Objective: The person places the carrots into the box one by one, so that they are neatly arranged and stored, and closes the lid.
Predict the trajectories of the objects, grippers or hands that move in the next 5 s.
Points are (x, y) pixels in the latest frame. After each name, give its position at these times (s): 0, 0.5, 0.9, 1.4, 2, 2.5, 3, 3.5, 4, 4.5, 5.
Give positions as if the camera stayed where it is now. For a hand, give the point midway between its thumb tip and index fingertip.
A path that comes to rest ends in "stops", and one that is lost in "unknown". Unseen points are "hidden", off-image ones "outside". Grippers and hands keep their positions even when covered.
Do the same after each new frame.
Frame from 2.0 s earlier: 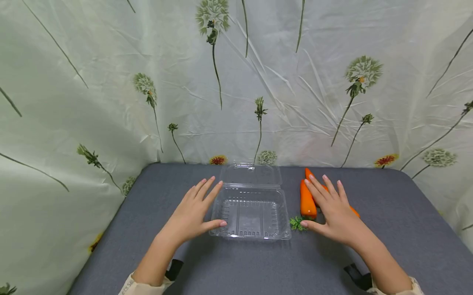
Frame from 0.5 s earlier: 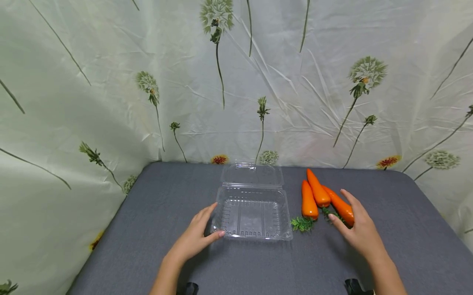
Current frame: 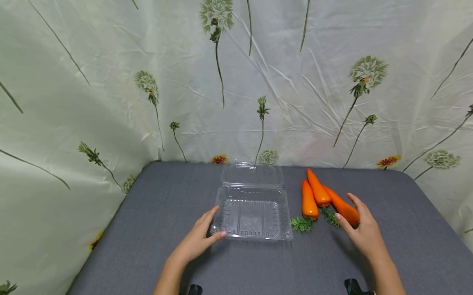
orange carrot with green leaves: (343, 206) (343, 206) (343, 206) (342, 206) (350, 203) (347, 200) (331, 190) (304, 185) (279, 187) (260, 190) (250, 193)
right hand: (342, 205) (349, 208) (351, 211) (352, 213) (361, 210) (359, 206) (348, 199) (322, 193) (297, 191) (276, 192) (263, 194)

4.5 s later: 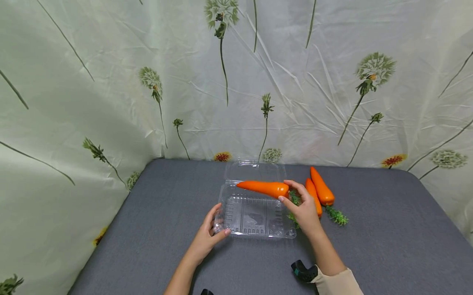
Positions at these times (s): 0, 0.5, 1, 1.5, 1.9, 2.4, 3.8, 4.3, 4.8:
orange carrot with green leaves: (265, 188) (255, 192) (251, 195) (252, 197) (252, 197) (253, 201) stops
right hand: (280, 191) (267, 192) (261, 195) (263, 197) (264, 199) (264, 198) (296, 182) (315, 183) (327, 188)

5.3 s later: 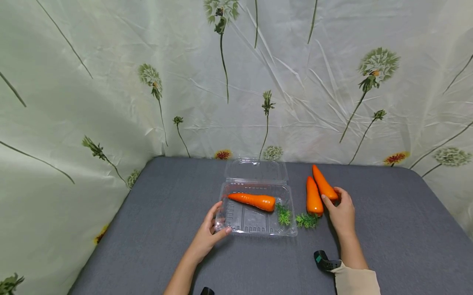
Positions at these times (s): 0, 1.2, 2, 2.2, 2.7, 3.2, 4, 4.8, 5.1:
orange carrot with green leaves: (325, 185) (325, 177) (289, 180) (279, 183) (262, 192) (253, 202) (251, 207) stops
right hand: (329, 192) (335, 185) (301, 185) (293, 187) (276, 194) (266, 201) (263, 206) (264, 210) (263, 206)

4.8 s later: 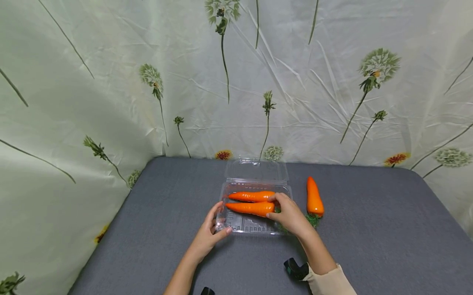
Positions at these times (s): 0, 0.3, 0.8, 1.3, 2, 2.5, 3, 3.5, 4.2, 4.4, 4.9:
orange carrot with green leaves: (315, 198) (315, 198) (315, 198) (315, 198) (315, 198) (314, 197) (316, 193) (317, 180) (291, 180) (285, 182) (271, 191)
right hand: (265, 210) (263, 206) (276, 189) (302, 186) (316, 197) (317, 202) (320, 200) (320, 191) (294, 193) (288, 195) (276, 205)

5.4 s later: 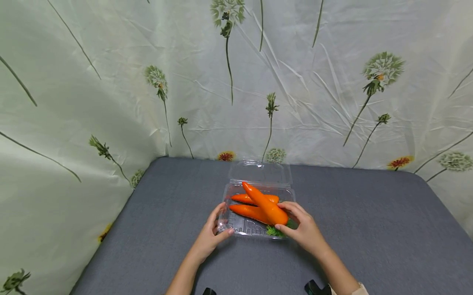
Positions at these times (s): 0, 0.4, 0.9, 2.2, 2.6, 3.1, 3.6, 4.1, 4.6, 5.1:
orange carrot with green leaves: (267, 206) (262, 214) (259, 219) (256, 224) stops
clear plastic box's hinged lid: (261, 172) (261, 172) (261, 172) (261, 172) (261, 172) (261, 172) (261, 172) (260, 170) (262, 158) (262, 155)
left hand: (226, 218) (226, 218) (227, 217) (226, 218) (222, 208) (219, 188) (223, 175) (230, 178) (229, 171) (226, 167)
right hand: (275, 218) (272, 223) (270, 226) (270, 220) (284, 202) (294, 183) (292, 177) (288, 178) (290, 172) (291, 170)

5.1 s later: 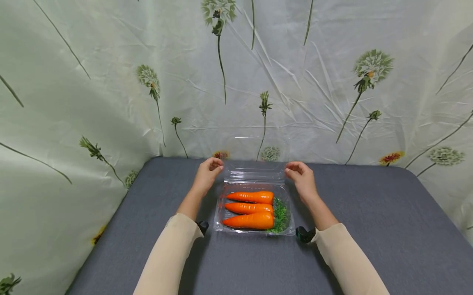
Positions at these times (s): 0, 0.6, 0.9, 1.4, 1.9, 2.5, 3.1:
clear plastic box's hinged lid: (255, 153) (255, 163) (255, 176) (255, 190) (255, 199) (255, 204) (254, 206)
left hand: (220, 166) (221, 170) (213, 170) (221, 187) (220, 199) (220, 205) (217, 212)
right hand: (285, 168) (294, 167) (294, 170) (286, 191) (285, 203) (284, 209) (287, 213)

